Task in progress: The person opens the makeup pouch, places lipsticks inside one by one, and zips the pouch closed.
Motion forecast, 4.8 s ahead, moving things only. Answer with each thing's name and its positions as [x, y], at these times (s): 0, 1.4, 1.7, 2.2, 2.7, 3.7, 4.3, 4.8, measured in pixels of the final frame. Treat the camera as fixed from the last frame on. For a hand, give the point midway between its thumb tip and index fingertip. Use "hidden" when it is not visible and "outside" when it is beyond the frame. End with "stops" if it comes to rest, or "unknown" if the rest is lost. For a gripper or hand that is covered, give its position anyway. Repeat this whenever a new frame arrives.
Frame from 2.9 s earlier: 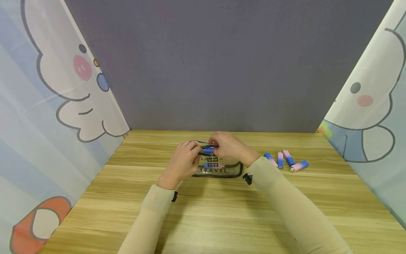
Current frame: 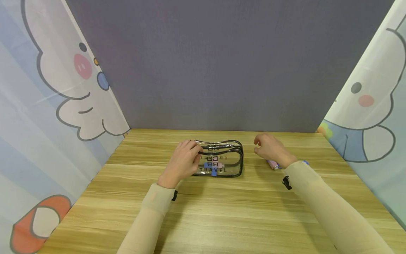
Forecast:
pink and blue lighter: [272, 163] [271, 160] [269, 161] [265, 163] [262, 162] [257, 156] [255, 151] [253, 145]
right hand: [257, 148] [271, 160] [268, 163] [264, 163] [260, 163] [255, 157] [256, 152] [255, 145]

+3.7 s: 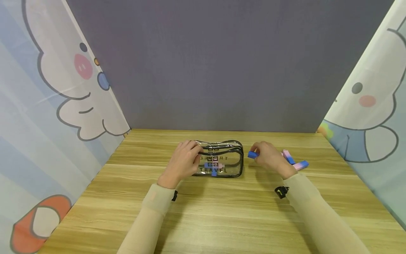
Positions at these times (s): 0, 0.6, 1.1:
pink and blue lighter: [257, 156] [256, 151] [254, 145]
right hand: [256, 157] [256, 152] [255, 145]

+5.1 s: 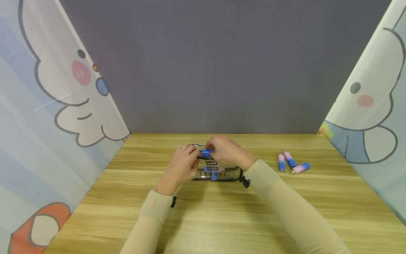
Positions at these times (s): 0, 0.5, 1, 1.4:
pink and blue lighter: [209, 153] [208, 171] stops
right hand: [207, 154] [216, 149] [237, 142] [250, 144]

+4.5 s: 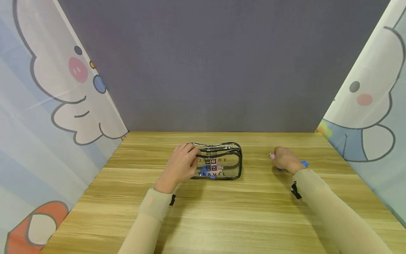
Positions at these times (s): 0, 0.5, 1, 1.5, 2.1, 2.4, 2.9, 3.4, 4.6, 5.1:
pink and blue lighter: [277, 161] [272, 161] [268, 162] [264, 162] [260, 158] [256, 155] [255, 152] [253, 148] [241, 139] [235, 137]
right hand: [276, 159] [272, 161] [269, 165] [265, 165] [259, 161] [258, 160] [257, 156] [254, 152] [242, 141] [236, 140]

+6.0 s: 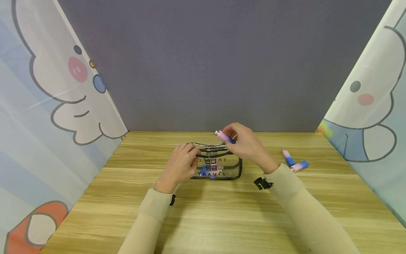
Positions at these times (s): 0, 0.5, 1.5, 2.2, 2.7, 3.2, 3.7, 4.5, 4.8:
pink and blue lighter: [225, 138] [218, 141] [214, 146] [214, 166] [214, 166] [214, 166] [214, 166] hidden hidden
right hand: [224, 140] [217, 142] [212, 148] [211, 149] [219, 148] [228, 147] [235, 148] [253, 151] [261, 153]

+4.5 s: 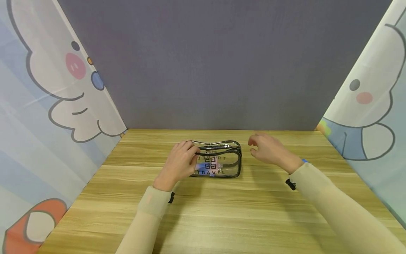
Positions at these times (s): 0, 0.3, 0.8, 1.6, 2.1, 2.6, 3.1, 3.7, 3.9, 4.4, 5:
pink and blue lighter: [298, 165] [298, 165] [298, 165] [298, 165] [298, 165] [297, 165] [295, 166] [287, 167] [284, 167] [277, 161] [267, 153]
right hand: [252, 150] [260, 152] [269, 153] [287, 158] [294, 162] [298, 168] [298, 171] [288, 172] [286, 172] [277, 166] [267, 156]

